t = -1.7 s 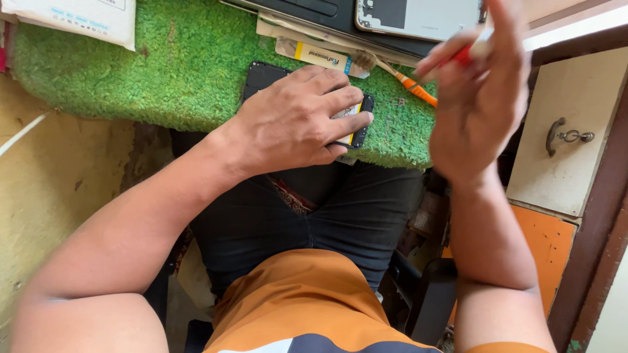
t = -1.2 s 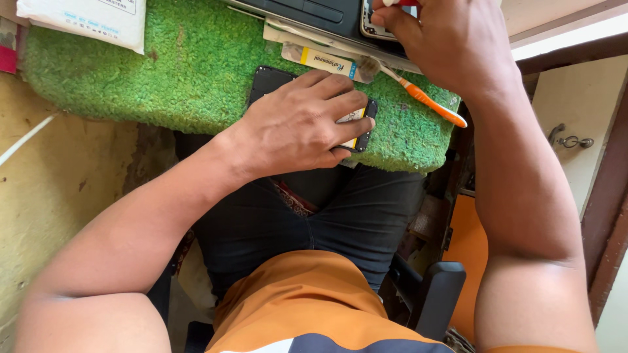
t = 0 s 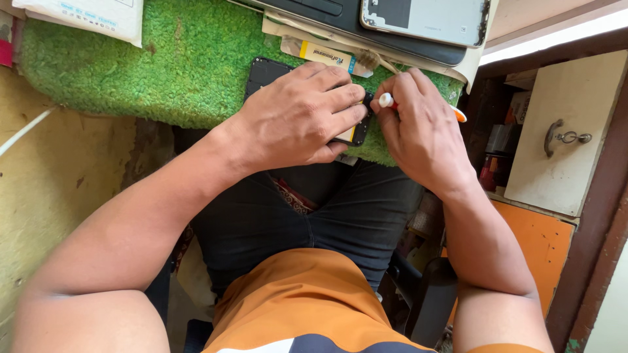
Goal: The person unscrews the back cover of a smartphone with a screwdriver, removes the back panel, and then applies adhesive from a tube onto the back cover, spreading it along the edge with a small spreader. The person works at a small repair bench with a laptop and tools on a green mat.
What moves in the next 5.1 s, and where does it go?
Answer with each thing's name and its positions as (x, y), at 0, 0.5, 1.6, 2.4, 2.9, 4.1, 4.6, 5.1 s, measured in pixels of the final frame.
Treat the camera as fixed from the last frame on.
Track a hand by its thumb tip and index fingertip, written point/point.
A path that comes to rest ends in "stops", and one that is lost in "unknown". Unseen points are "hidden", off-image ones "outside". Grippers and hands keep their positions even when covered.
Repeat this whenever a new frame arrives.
black smartphone body: (308, 102) (323, 105) (267, 100) (260, 101) (262, 105) (276, 105) (283, 107) (285, 110)
red and white screwdriver: (388, 102) (400, 108) (369, 80) (331, 107) (337, 110) (360, 116) (357, 115) (361, 118)
left hand: (339, 144)/(359, 108) (349, 142)/(367, 110) (294, 134)/(308, 95) (284, 135)/(298, 99) (288, 140)/(302, 104) (299, 139)/(315, 103) (306, 141)/(322, 105) (307, 143)/(323, 107)
right hand: (381, 106)/(386, 98) (392, 105)/(391, 102) (356, 86)/(361, 67) (312, 106)/(319, 101) (318, 104)/(320, 100) (337, 111)/(337, 104) (336, 114)/(342, 109) (335, 116)/(336, 107)

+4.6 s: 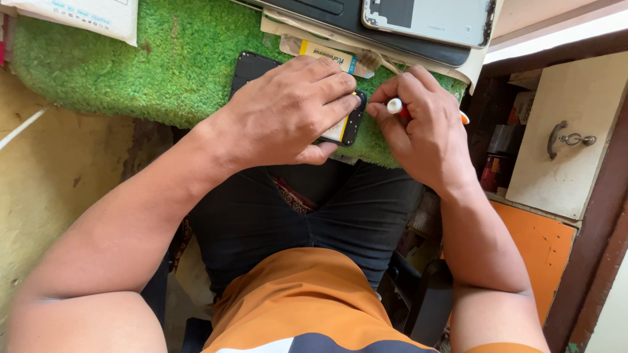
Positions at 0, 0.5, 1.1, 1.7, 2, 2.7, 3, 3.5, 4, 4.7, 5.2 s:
black smartphone body: (297, 98) (300, 102) (301, 98) (309, 93) (304, 93) (306, 97) (304, 99) (305, 99) (308, 98) (310, 98) (314, 100)
red and white screwdriver: (401, 111) (409, 114) (477, 82) (452, 80) (439, 81) (412, 91) (407, 95) (403, 96) (418, 87) (414, 93) (430, 91)
left hand: (328, 145)/(354, 96) (329, 149)/(355, 99) (333, 147)/(362, 102) (340, 140)/(367, 101) (336, 139)/(362, 100) (338, 140)/(363, 102) (336, 146)/(358, 104) (339, 145)/(363, 104) (341, 148)/(365, 104) (344, 146)/(369, 103) (347, 149)/(371, 108)
right hand: (371, 108)/(380, 102) (370, 112)/(372, 99) (452, 90)/(479, 25) (453, 81)/(486, 63) (441, 80)/(471, 61) (388, 92)/(419, 55) (400, 96)/(412, 66) (386, 97)/(402, 68) (406, 90)/(422, 64) (401, 95)/(418, 73) (419, 100)/(432, 70)

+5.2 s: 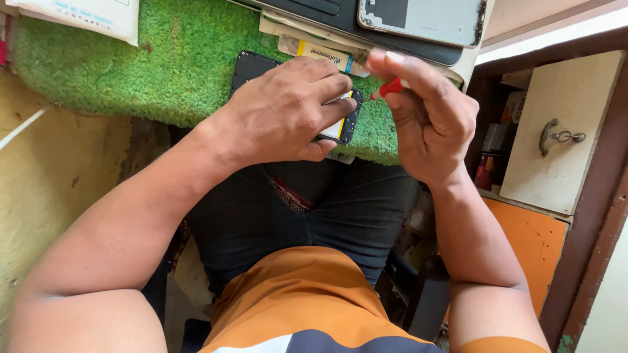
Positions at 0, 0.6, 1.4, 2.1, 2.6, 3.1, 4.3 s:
black smartphone body: (295, 97) (294, 100) (293, 105) (293, 97) (303, 105) (300, 117) (323, 166)
red and white screwdriver: (391, 87) (394, 95) (384, 113) (381, 54) (378, 12) (421, 45) (395, 94)
left hand: (327, 142)/(347, 104) (326, 145)/(347, 106) (279, 138)/(294, 74) (244, 122)/(246, 46) (268, 129)/(274, 53) (262, 77)/(322, 44) (320, 118)/(355, 107)
right hand: (383, 95)/(392, 69) (382, 97)/(396, 71) (383, 132)/(350, 105) (373, 16)/(377, 9) (369, 27)/(371, 20) (396, 75)/(407, 81) (359, 117)/(372, 114)

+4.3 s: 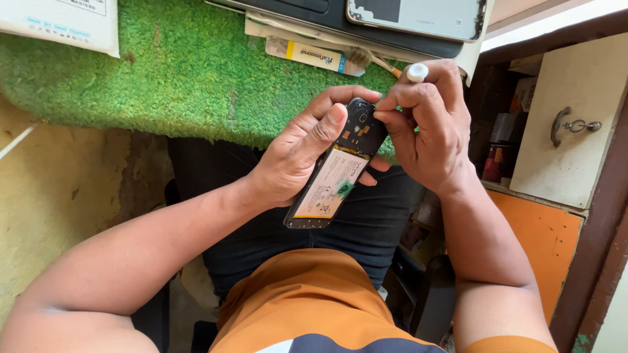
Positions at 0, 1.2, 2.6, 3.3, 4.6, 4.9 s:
black smartphone body: (337, 164) (324, 173) (309, 175) (307, 173) stops
red and white screwdriver: (417, 78) (411, 89) (411, 89) (395, 96) (377, 95) (376, 95)
left hand: (333, 109)/(371, 95) (309, 102)/(359, 98) (298, 97)/(343, 103) (296, 99)/(339, 103) (292, 90)/(346, 93) (295, 92)/(350, 95)
right hand: (375, 107)/(391, 103) (355, 105)/(388, 105) (396, 102)/(466, 49) (370, 103)/(428, 57) (369, 102)/(395, 65) (363, 106)/(388, 74)

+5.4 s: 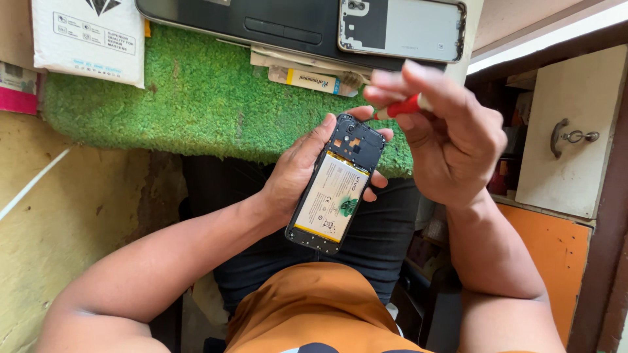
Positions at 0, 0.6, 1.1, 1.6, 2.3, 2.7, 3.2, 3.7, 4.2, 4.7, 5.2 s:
black smartphone body: (336, 184) (340, 177) (338, 178) (300, 150) (283, 127) (292, 120) (308, 123) (318, 124) (321, 115) (328, 115) (329, 115)
red and white screwdriver: (404, 106) (513, 68) (493, 62) (521, 28) (488, 72) (469, 83) (442, 64) (422, 143) (397, 162) (404, 160) (412, 155)
pale gold phone back cover: (401, 27) (401, 27) (401, 27) (404, 26) (389, 25) (375, 34) (374, 33) (332, 97) (315, 115) (323, 110) (331, 109)
left hand: (324, 116)/(370, 112) (323, 113)/(369, 105) (316, 118)/(365, 117) (248, 90)/(309, 78) (205, 84)/(255, 35) (250, 104)/(252, 36) (317, 159)/(270, 46) (336, 162)/(275, 50) (344, 161)/(275, 45) (344, 151)/(278, 45) (346, 148)/(276, 49)
right hand: (396, 120)/(410, 89) (474, 61)/(507, 14) (444, 49)/(451, 47) (462, 20)/(476, 6) (449, 48)/(464, 46) (447, 80)/(444, 63) (408, 79)/(415, 34) (379, 147)/(370, 108) (356, 164)/(343, 122) (366, 157)/(350, 119) (375, 151)/(357, 115)

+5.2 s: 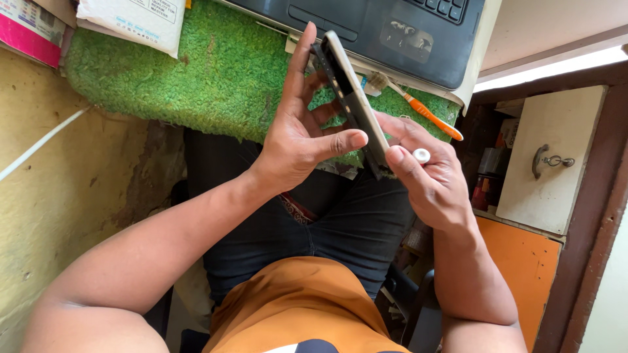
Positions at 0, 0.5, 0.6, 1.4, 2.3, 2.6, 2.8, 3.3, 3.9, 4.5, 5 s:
black smartphone body: (345, 110) (331, 107) (332, 107) (344, 102) (346, 106) (348, 107) (348, 106) (350, 114) (379, 110) (377, 133) (374, 149)
red and white screwdriver: (420, 158) (441, 154) (437, 153) (410, 163) (408, 165) (412, 162) (407, 167) (403, 181) (467, 140) (470, 144) (455, 166)
pale gold phone back cover: (357, 100) (385, 86) (380, 88) (352, 97) (352, 103) (354, 99) (352, 102) (358, 109) (391, 82) (382, 111) (374, 136)
left hand: (358, 144)/(302, 39) (338, 133)/(292, 32) (339, 131)/(291, 30) (360, 142)/(306, 37) (365, 149)/(316, 35) (365, 146)/(311, 39) (364, 147)/(315, 35) (351, 117)/(322, 56) (325, 81)/(342, 77) (348, 109)/(354, 104) (360, 147)/(366, 128)
right hand: (387, 149)/(370, 115) (420, 145)/(398, 107) (413, 144)/(393, 106) (371, 160)/(369, 113) (371, 162)/(368, 118) (375, 159)/(371, 115) (370, 163)/(365, 119) (369, 159)/(383, 125) (438, 126)/(425, 126) (432, 134)/(423, 128) (401, 144)/(407, 127)

